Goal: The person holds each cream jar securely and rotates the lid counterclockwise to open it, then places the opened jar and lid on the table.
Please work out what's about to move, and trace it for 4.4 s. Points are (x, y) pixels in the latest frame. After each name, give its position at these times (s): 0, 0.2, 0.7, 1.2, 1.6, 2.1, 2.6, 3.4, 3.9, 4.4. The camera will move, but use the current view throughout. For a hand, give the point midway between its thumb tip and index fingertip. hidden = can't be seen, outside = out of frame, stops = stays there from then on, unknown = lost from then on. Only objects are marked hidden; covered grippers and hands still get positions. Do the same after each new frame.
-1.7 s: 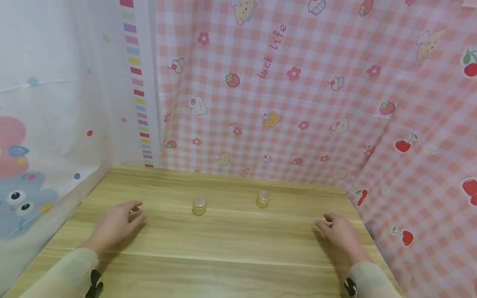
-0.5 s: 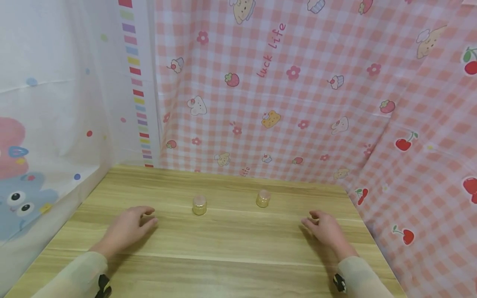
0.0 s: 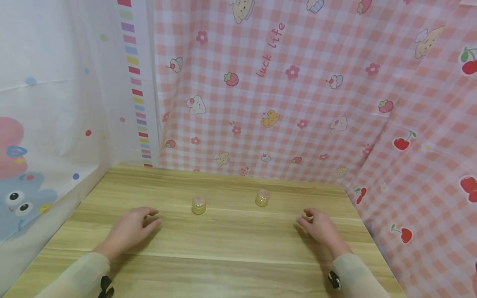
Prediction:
small gold cream jar: (262, 199) (262, 199) (262, 199) (262, 199) (262, 199) (262, 199) (264, 198) (267, 199) (280, 205) (279, 214)
round gold jar lid: (262, 194) (262, 194) (262, 194) (262, 194) (262, 194) (262, 194) (264, 194) (267, 195) (280, 201) (276, 210)
left hand: (163, 214) (166, 215) (176, 218) (190, 224) (199, 227) (208, 229) (212, 231) (212, 232) (214, 232) (216, 231)
right hand: (296, 211) (293, 210) (285, 208) (277, 206) (268, 202) (261, 199) (259, 198) (262, 200) (274, 205) (271, 213)

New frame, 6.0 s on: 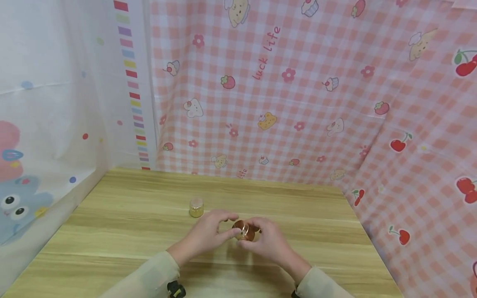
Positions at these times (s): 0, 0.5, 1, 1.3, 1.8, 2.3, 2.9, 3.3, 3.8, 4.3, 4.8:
right hand: (238, 232) (236, 235) (237, 237) (238, 237) (239, 237) (236, 230) (236, 229) (237, 229) (242, 223) (241, 227) (242, 228)

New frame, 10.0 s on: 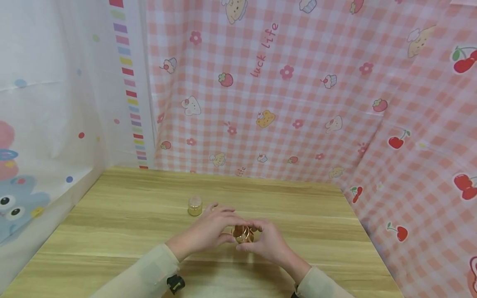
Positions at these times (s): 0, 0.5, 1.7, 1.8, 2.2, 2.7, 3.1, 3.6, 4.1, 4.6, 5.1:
small gold cream jar: (247, 235) (247, 236) (245, 238) (245, 238) (246, 237) (244, 237) (244, 236) (246, 235) (255, 233) (265, 229) (272, 227)
round gold jar lid: (241, 232) (240, 232) (241, 235) (241, 235) (240, 233) (235, 228) (233, 227) (231, 227) (232, 227) (235, 229) (234, 230)
right hand: (236, 233) (236, 232) (237, 237) (236, 237) (236, 235) (237, 235) (238, 235) (239, 235) (249, 233) (258, 227) (265, 225)

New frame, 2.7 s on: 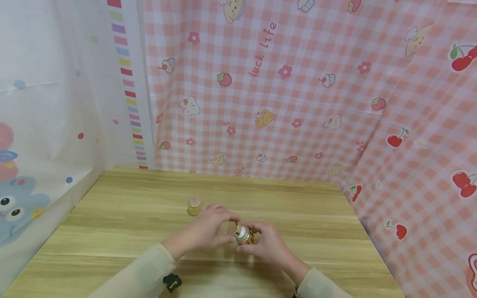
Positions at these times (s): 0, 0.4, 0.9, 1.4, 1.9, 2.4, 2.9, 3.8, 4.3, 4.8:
small gold cream jar: (244, 236) (244, 235) (245, 235) (255, 233) (264, 229) (271, 226) stops
round gold jar lid: (235, 228) (232, 227) (230, 227) (231, 226) (234, 229) (234, 230) (233, 229) (248, 226) (257, 224) (261, 222)
left hand: (237, 227) (235, 225) (234, 223) (235, 224) (238, 226) (238, 226) (235, 227) (249, 224) (256, 223) (259, 221)
right hand: (237, 235) (238, 235) (239, 234) (248, 232) (258, 227) (264, 225) (266, 224) stops

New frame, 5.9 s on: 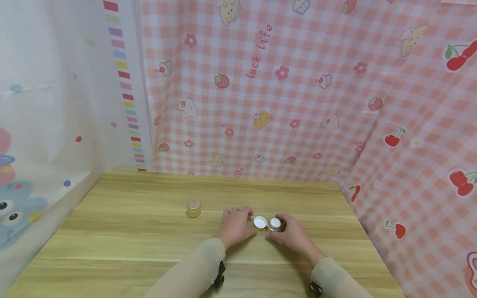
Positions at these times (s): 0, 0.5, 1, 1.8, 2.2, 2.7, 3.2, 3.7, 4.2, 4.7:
small gold cream jar: (193, 209) (193, 209) (193, 209) (193, 209) (193, 209) (193, 209) (193, 209) (193, 206) (194, 206) (211, 231)
left hand: (254, 220) (250, 221) (228, 231) (194, 234) (187, 225) (189, 212) (195, 207) (196, 205) (197, 208) (216, 231)
right hand: (269, 222) (271, 218) (272, 218) (257, 225) (247, 228) (230, 230) (223, 228) (221, 226) (223, 223) (221, 221)

